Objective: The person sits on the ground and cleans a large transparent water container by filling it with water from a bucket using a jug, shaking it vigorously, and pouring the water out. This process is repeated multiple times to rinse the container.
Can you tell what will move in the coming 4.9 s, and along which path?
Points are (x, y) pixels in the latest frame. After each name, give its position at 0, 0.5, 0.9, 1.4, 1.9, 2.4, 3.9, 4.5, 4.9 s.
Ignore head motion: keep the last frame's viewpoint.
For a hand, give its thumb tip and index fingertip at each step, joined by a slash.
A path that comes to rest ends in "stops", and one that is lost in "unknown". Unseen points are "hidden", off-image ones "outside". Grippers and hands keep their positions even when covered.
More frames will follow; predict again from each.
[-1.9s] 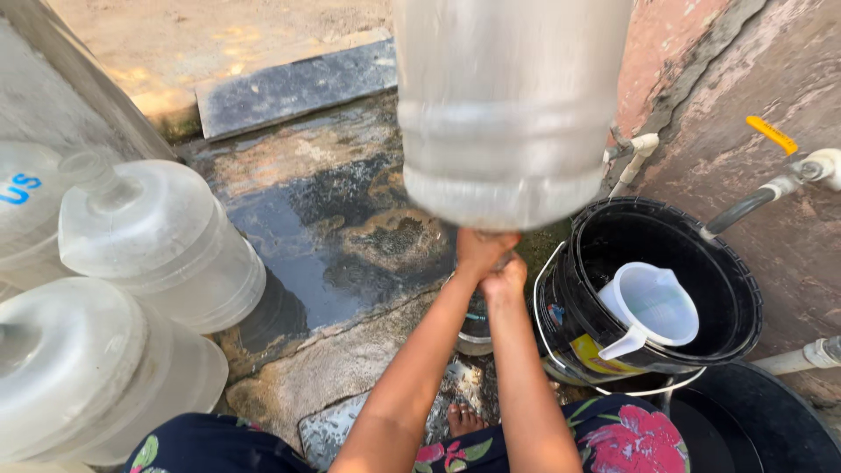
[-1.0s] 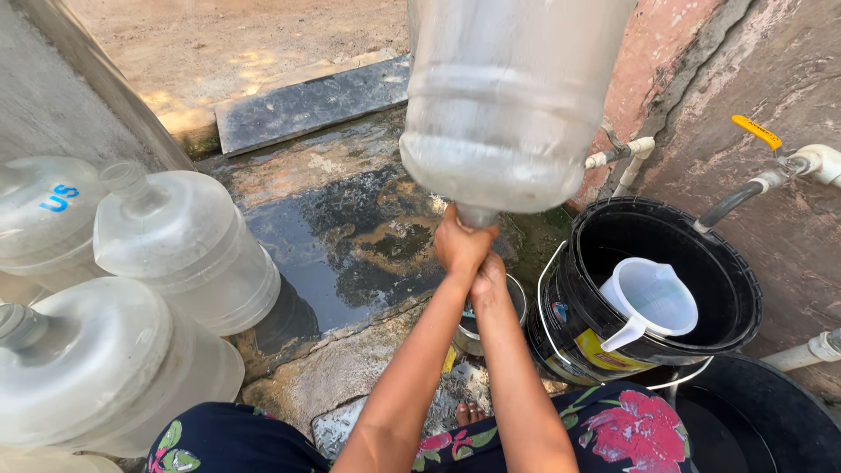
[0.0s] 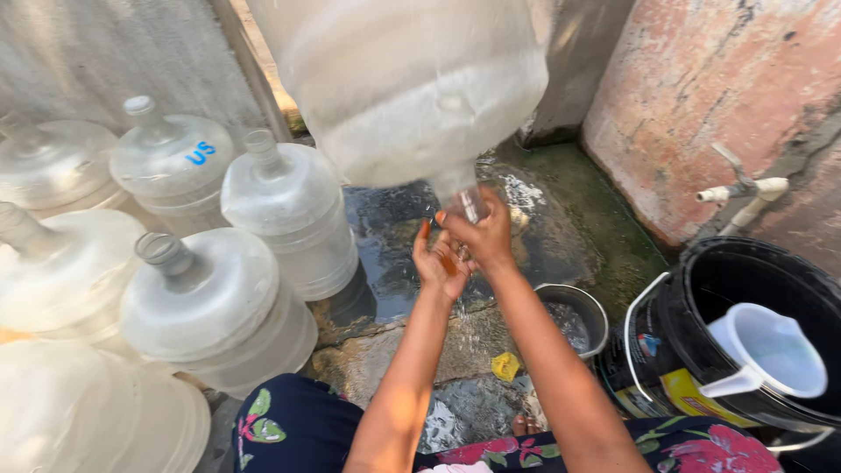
large transparent water container: (407, 72) (537, 125) (552, 92) (633, 135) (635, 158) (540, 151) (335, 156) (332, 153) (329, 151)
left hand: (429, 229)/(461, 225) (404, 256)/(430, 244) (418, 256)/(440, 244) (457, 282)/(481, 277) (550, 257)/(562, 274) (561, 251)/(564, 240) (318, 190)/(352, 174) (378, 193)/(397, 157) (328, 192)/(369, 176)
right hand: (446, 216)/(455, 196) (435, 267)/(446, 253) (441, 244)/(452, 229) (481, 240)/(488, 219) (566, 248)/(578, 234) (571, 247)/(586, 233) unknown

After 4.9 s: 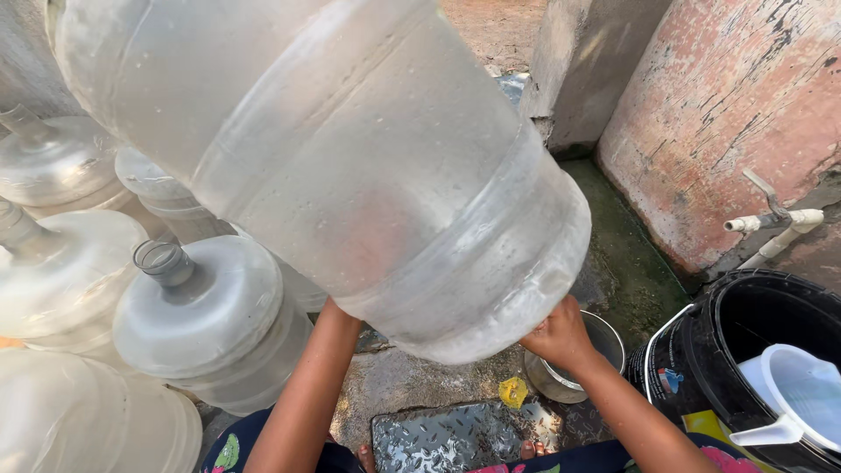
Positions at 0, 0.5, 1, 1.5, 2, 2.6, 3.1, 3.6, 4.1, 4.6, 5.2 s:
large transparent water container: (342, 158) (314, 157) (285, 157) (310, 151) (336, 144) (554, 113) (449, 127) (471, 147) (495, 139) (546, 150) (571, 141)
left hand: (338, 202)/(383, 186) (391, 214)/(416, 171) (325, 204)/(370, 189) (385, 208)/(412, 180) (343, 215)/(381, 194) (378, 206)/(403, 187) (354, 211)/(393, 187) (353, 210)/(392, 192) (364, 221)/(393, 188) (337, 214)/(373, 191) (391, 236)/(419, 197)

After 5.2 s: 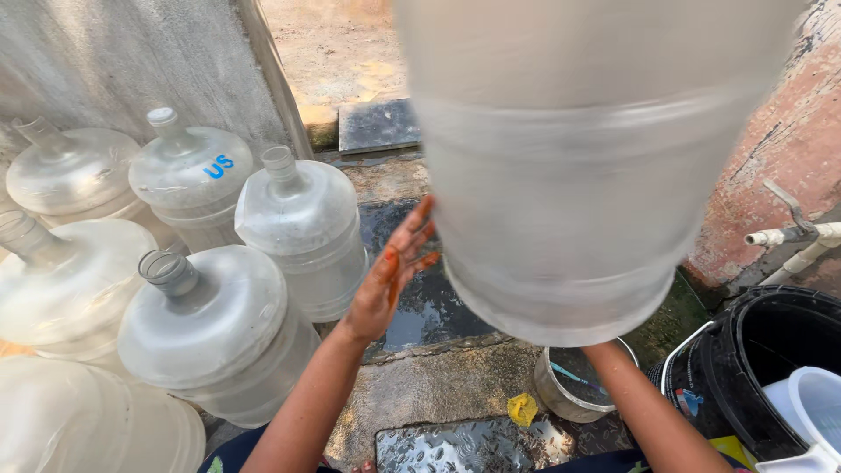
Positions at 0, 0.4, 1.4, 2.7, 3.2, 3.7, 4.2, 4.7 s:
large transparent water container: (578, 151) (666, 146) (525, 121) (621, 132) (613, 124) (528, 135) (369, 137) (553, 152)
left hand: (390, 247)/(421, 208) (481, 281)/(506, 271) (466, 307)/(478, 297) (472, 307)/(491, 295) (470, 306)/(488, 292) (466, 293)/(493, 278) (317, 241)/(341, 219) (368, 240)/(398, 190)
right hand: (521, 286)/(540, 253) (520, 256)/(530, 234) (468, 297)/(482, 288) (512, 276)/(522, 258) (503, 279)/(516, 256) (494, 283)/(510, 255) (493, 315)/(510, 271) (503, 308)/(520, 276)

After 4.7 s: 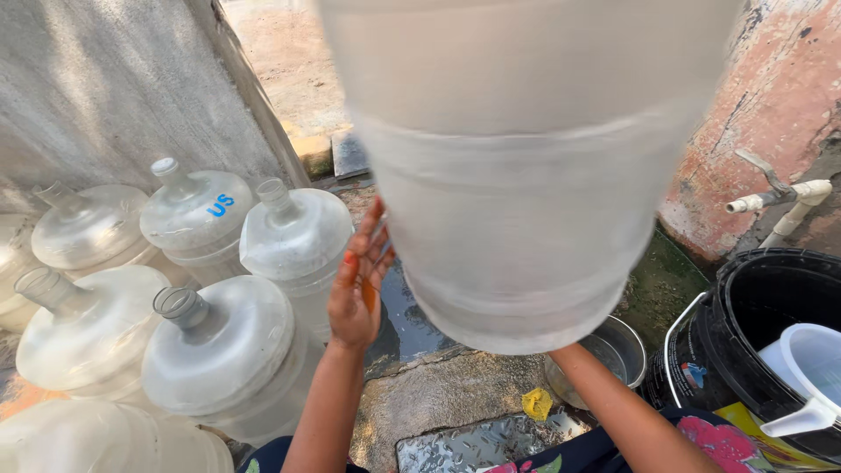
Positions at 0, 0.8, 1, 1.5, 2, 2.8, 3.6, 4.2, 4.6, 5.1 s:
large transparent water container: (519, 158) (313, 202) (325, 196) (463, 184) (447, 177) (465, 172) (465, 172) (460, 172) (494, 154) (540, 148)
left hand: (343, 255)/(370, 209) (338, 269)/(376, 247) (329, 279)/(364, 252) (341, 274)/(373, 246) (343, 273)/(368, 246) (354, 274)/(368, 246) (354, 275)/(368, 247) (358, 276)/(366, 245) (354, 280)/(365, 233) (330, 302)/(350, 227)
right hand: (490, 308)/(505, 276) (495, 329)/(506, 301) (494, 320)/(504, 290) (501, 326)/(505, 299) (505, 329)/(505, 303) (502, 332)/(502, 308) (501, 332)/(501, 306) (504, 330)/(504, 311) (509, 330)/(507, 309) (523, 296)/(527, 278)

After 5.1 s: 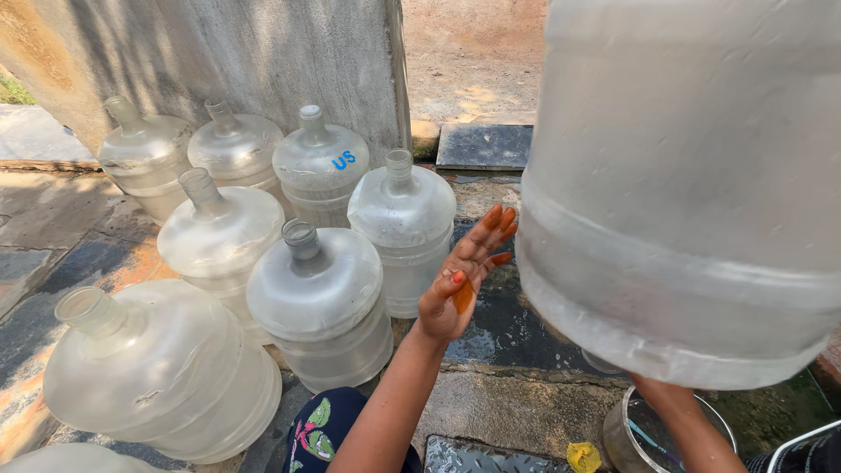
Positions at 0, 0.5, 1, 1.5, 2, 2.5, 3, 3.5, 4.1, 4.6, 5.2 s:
large transparent water container: (690, 191) (688, 155) (607, 184) (644, 200) (630, 188) (603, 184) (468, 181) (734, 234) (489, 179) (739, 223) (500, 169)
left hand: (466, 277)/(493, 212) (540, 308)/(572, 315) (553, 325)/(572, 322) (545, 322)/(562, 326) (541, 321)/(560, 324) (467, 270)/(487, 260) (432, 250)/(458, 235) (522, 274)/(526, 227) (428, 244)/(454, 254) (514, 260)/(524, 217) (435, 256)/(477, 237)
right hand: (617, 336)/(625, 319) (585, 313)/(596, 297) (550, 357)/(560, 337) (558, 349)/(566, 330) (550, 356)/(557, 335) (569, 358)/(574, 336) (580, 337)/(601, 308) (579, 348)/(596, 320) (585, 331)/(606, 305) (594, 342)/(614, 313) (610, 315)/(635, 294)

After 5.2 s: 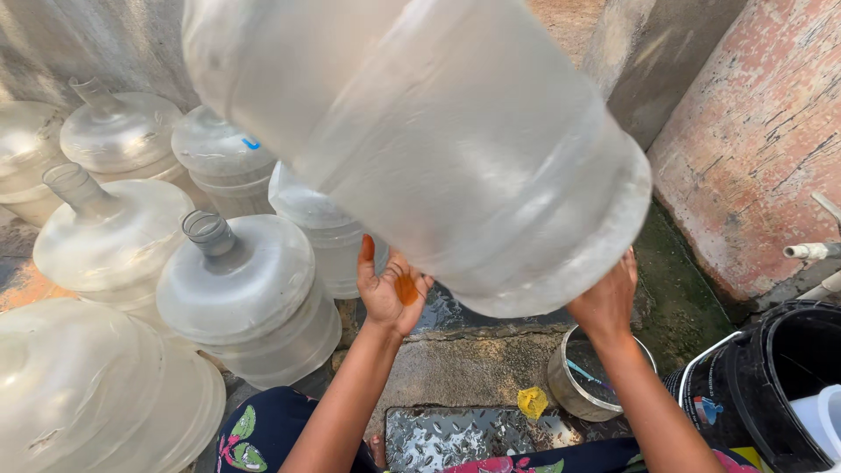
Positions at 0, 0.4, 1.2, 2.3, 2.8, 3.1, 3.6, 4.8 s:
large transparent water container: (427, 138) (639, 159) (676, 190) (618, 190) (388, 165) (539, 165) (587, 179) (506, 154)
left hand: (364, 244)/(409, 216) (397, 243)/(429, 203) (403, 250)/(455, 204) (403, 228)/(449, 209) (347, 238)/(386, 226) (375, 240)/(422, 227) (435, 264)/(467, 261) (503, 301)/(514, 305)
right hand: (553, 276)/(575, 252) (553, 291)/(562, 266) (544, 312)/(570, 272) (518, 319)/(544, 275) (522, 313)/(553, 269) (529, 303)/(556, 265) (529, 294)/(537, 274) (502, 302)/(507, 289)

